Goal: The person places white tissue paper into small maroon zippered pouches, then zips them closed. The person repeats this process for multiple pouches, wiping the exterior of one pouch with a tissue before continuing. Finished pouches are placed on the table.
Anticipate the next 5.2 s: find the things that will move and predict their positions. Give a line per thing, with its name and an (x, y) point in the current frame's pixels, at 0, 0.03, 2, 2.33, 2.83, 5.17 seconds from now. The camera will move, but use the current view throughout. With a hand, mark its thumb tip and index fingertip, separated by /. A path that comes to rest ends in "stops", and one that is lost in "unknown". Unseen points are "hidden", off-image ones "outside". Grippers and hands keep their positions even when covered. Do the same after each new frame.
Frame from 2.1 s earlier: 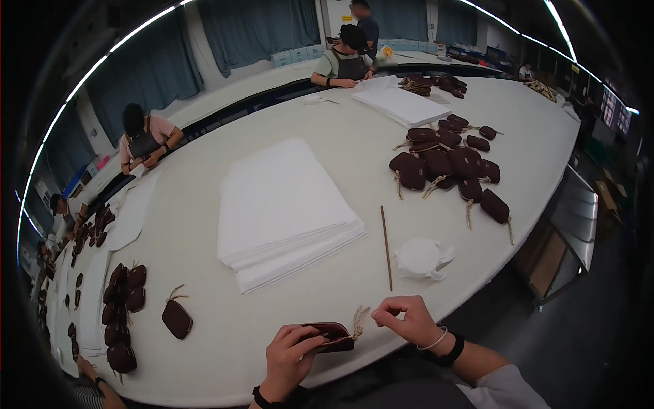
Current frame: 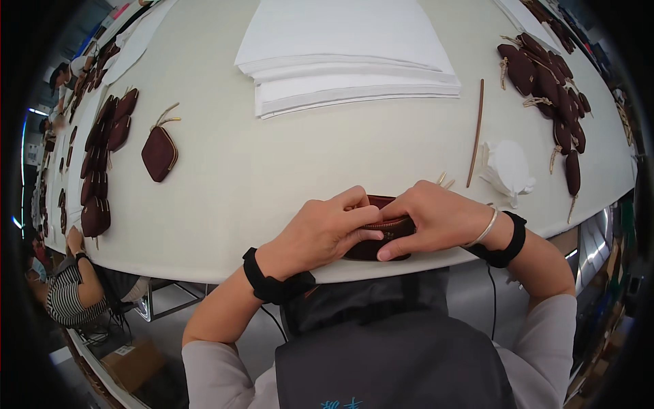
maroon zippered pouch: (377, 229) (377, 229) (373, 239) (381, 250) (364, 227) (360, 225)
left hand: (375, 238)/(374, 226) (376, 241)/(374, 228) (363, 326)/(363, 164) (364, 343)/(374, 164) (350, 330)/(343, 150) (353, 233)/(351, 210)
right hand: (383, 259)/(395, 236) (381, 261)/(395, 236) (393, 201)/(354, 204) (413, 192)/(360, 201) (414, 175)/(371, 185) (342, 44)/(332, 37)

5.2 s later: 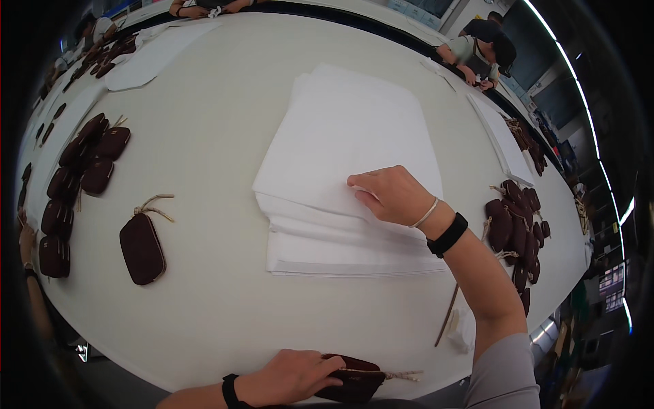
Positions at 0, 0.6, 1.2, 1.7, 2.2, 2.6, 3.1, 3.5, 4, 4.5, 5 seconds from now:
maroon zippered pouch: (348, 378) (349, 378) (348, 378) (353, 393) outside outside outside outside outside outside outside
white tissue paper sheet: (353, 143) (350, 143) (355, 139) (367, 235) (328, 365) (331, 359) (362, 351) (356, 346) (364, 344) (359, 345) (357, 343)
left hand: (341, 383)/(342, 366) (340, 381)/(342, 364) (340, 389)/(342, 366) (328, 397)/(346, 395) outside outside/(352, 407) outside outside outside outside outside
right hand: (362, 199)/(354, 186) (370, 215)/(362, 194) (375, 167)/(375, 160) (415, 292)/(395, 277) outside outside outside outside outside outside outside

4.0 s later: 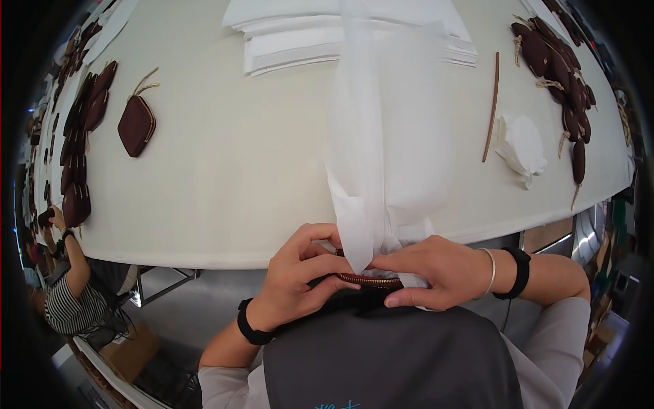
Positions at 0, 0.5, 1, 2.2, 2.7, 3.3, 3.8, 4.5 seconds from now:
maroon zippered pouch: (366, 286) (359, 294) (358, 285) (357, 305) (365, 312) (352, 276) (355, 270) (387, 264)
white tissue paper sheet: (386, 153) (375, 163) (360, 165) (329, 178) (326, 185) (328, 147) (306, 141) (326, 146)
left hand: (356, 280)/(353, 265) (367, 288)/(365, 275) (361, 282)/(358, 269) (340, 320)/(334, 308) (341, 320)/(337, 305) (345, 262)/(343, 254) (372, 277)/(387, 238) (384, 253)/(375, 237)
right hand: (392, 305)/(368, 268) (373, 320)/(391, 293) (376, 313)/(383, 292) (375, 312)/(391, 305) (379, 337)/(389, 323) (377, 293)/(398, 272) (362, 281)/(353, 270) (401, 233)/(409, 217)

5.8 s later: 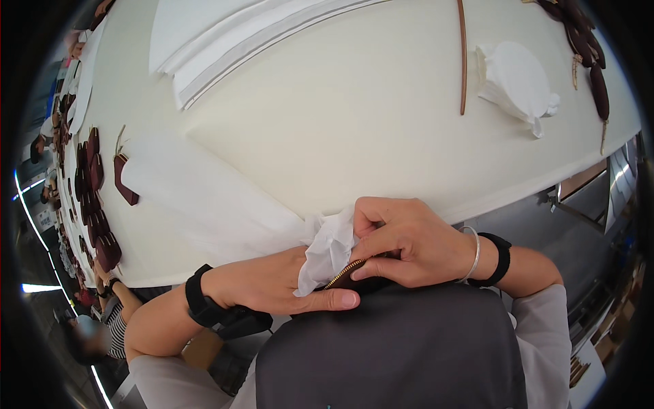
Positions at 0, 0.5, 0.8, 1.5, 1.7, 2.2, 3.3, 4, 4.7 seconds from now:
maroon zippered pouch: (353, 278) (349, 275) (344, 286) (351, 290) (347, 292) (348, 298) (387, 259) (397, 267) (385, 266)
white tissue paper sheet: (240, 210) (255, 192) (256, 201) (245, 206) (244, 210) (244, 218) (261, 176) (378, 101) (357, 140)
left hand: (359, 302)/(363, 267) (332, 272)/(333, 267) (324, 262)/(341, 251) (337, 281)/(343, 250) (340, 282)/(346, 265) (346, 335)/(331, 320) (370, 272)/(379, 245) (361, 266)/(377, 253) (352, 258)/(368, 256)
right hand: (358, 274)/(361, 263) (365, 272)/(364, 261) (371, 281)/(370, 267) (372, 293)/(373, 276) (372, 295)/(373, 280) (372, 298)/(369, 288) (392, 252)/(388, 244) (427, 269)/(429, 249) (390, 240)/(367, 225)

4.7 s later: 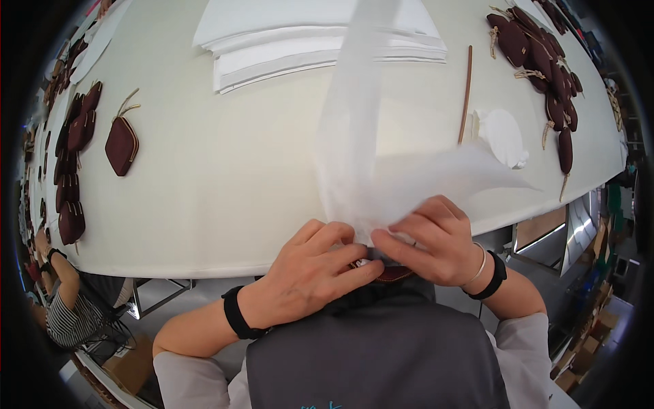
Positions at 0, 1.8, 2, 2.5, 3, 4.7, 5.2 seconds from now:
maroon zippered pouch: (386, 274) (373, 294) (371, 297) (377, 307) (374, 302) (389, 289) (395, 300)
white tissue paper sheet: (378, 164) (373, 237) (381, 239) (360, 267) (370, 280) (430, 263) (436, 300)
left hand: (352, 268)/(370, 265) (353, 288)/(360, 275) (353, 293)/(362, 278) (358, 311)/(366, 296) (364, 320)/(372, 309) (410, 298)/(431, 234) (396, 334)/(410, 310)
right hand: (392, 252)/(381, 233) (407, 270)/(408, 211) (410, 249)/(407, 172) (374, 292)/(361, 290) (385, 299)/(369, 306) (370, 268)/(393, 236) (394, 280)/(412, 268)

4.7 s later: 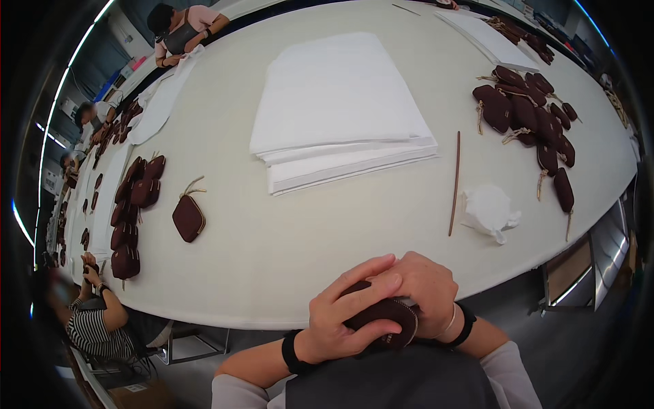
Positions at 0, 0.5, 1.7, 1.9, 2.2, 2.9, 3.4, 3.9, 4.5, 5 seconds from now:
maroon zippered pouch: (380, 319) (383, 325) (382, 347) (382, 339) (385, 315) (376, 287) (349, 259) (349, 256) (344, 255) (351, 267)
white tissue paper sheet: (407, 303) (411, 325) hidden hidden (411, 307) (401, 318) (376, 294) (384, 275) (384, 279) hidden
left hand: (399, 329)/(401, 282) (390, 353)/(392, 329) (405, 361)/(396, 331) (404, 363)/(399, 329) (402, 344)/(397, 307) (386, 289)/(387, 272) (346, 235)/(367, 241) (334, 229)/(363, 235) (342, 237)/(366, 237) (356, 252)/(370, 250)
right hand: (368, 307)/(381, 287) (383, 313)/(389, 302) (389, 331)/(381, 330) (388, 326)/(381, 320) (373, 312)/(380, 289) (367, 271)/(371, 246) (372, 317)/(364, 284) (366, 310)/(352, 282) (390, 286)/(378, 274) (373, 292)/(363, 287)

